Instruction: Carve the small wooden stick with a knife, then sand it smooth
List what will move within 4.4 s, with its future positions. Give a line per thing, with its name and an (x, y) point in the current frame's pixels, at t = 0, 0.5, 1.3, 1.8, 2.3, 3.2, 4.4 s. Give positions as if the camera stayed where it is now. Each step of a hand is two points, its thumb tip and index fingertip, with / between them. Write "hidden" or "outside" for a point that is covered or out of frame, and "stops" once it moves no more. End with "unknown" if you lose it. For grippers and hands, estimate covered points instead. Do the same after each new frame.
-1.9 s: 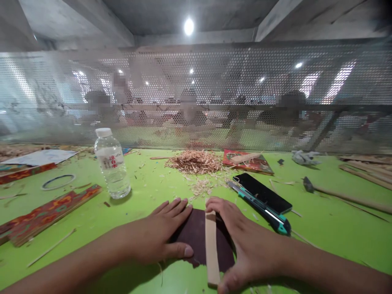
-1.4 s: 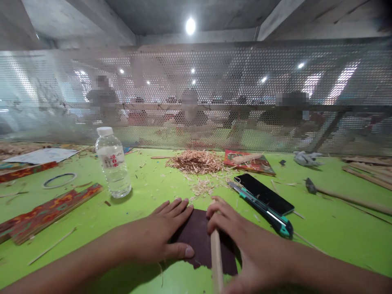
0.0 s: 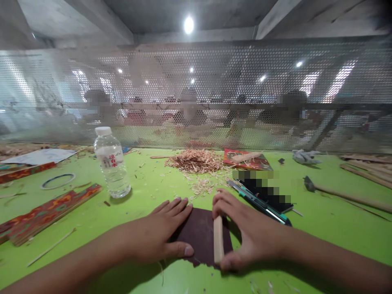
small pale wooden stick: (218, 238) (218, 262) (221, 232) (217, 231) (213, 251) (211, 248) (214, 225)
right hand: (223, 279)/(216, 223) (225, 292)/(214, 230) (223, 282)/(216, 227) (221, 283)/(214, 224) (225, 288)/(211, 222) outside/(205, 221) (214, 269)/(206, 202)

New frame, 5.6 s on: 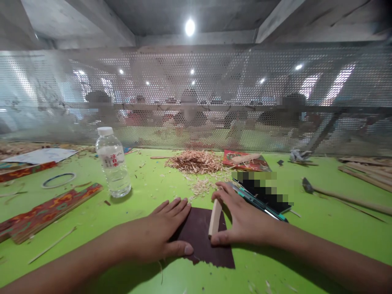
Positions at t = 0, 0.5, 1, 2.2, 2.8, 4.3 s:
small pale wooden stick: (215, 218) (213, 226) (212, 245) (210, 236) (212, 232) (210, 228)
right hand: (212, 263)/(210, 204) (213, 264)/(209, 207) (216, 273)/(207, 210) (209, 250)/(211, 213) (209, 230)/(209, 206) (209, 221)/(208, 203)

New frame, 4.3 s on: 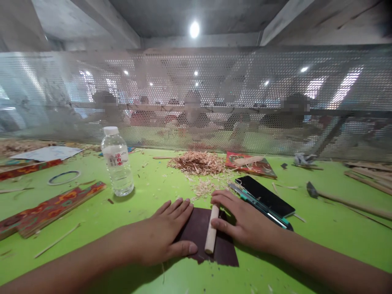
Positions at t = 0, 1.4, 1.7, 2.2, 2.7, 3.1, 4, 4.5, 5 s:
small pale wooden stick: (212, 229) (211, 229) (212, 219) (211, 231) (214, 219) (215, 222) (213, 228) (214, 222) (213, 224)
right hand: (211, 222)/(210, 204) (211, 219)/(211, 205) (212, 210)/(213, 200) (211, 221)/(210, 206) (213, 211)/(213, 201) (213, 212)/(213, 202) (211, 218)/(212, 207) (213, 211)/(214, 203) (213, 211)/(213, 202)

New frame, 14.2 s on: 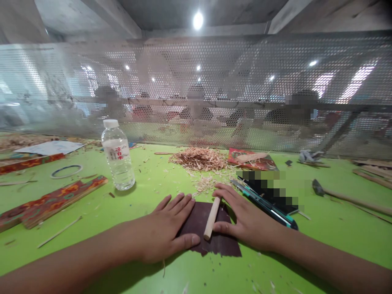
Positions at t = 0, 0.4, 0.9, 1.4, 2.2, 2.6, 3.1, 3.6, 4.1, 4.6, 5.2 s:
right hand: (211, 229)/(212, 196) (212, 229)/(212, 196) (212, 228)/(212, 197) (212, 226)/(212, 196) (212, 226)/(211, 198) (212, 222)/(211, 198) (212, 221)/(210, 200) (214, 213)/(211, 196) stops

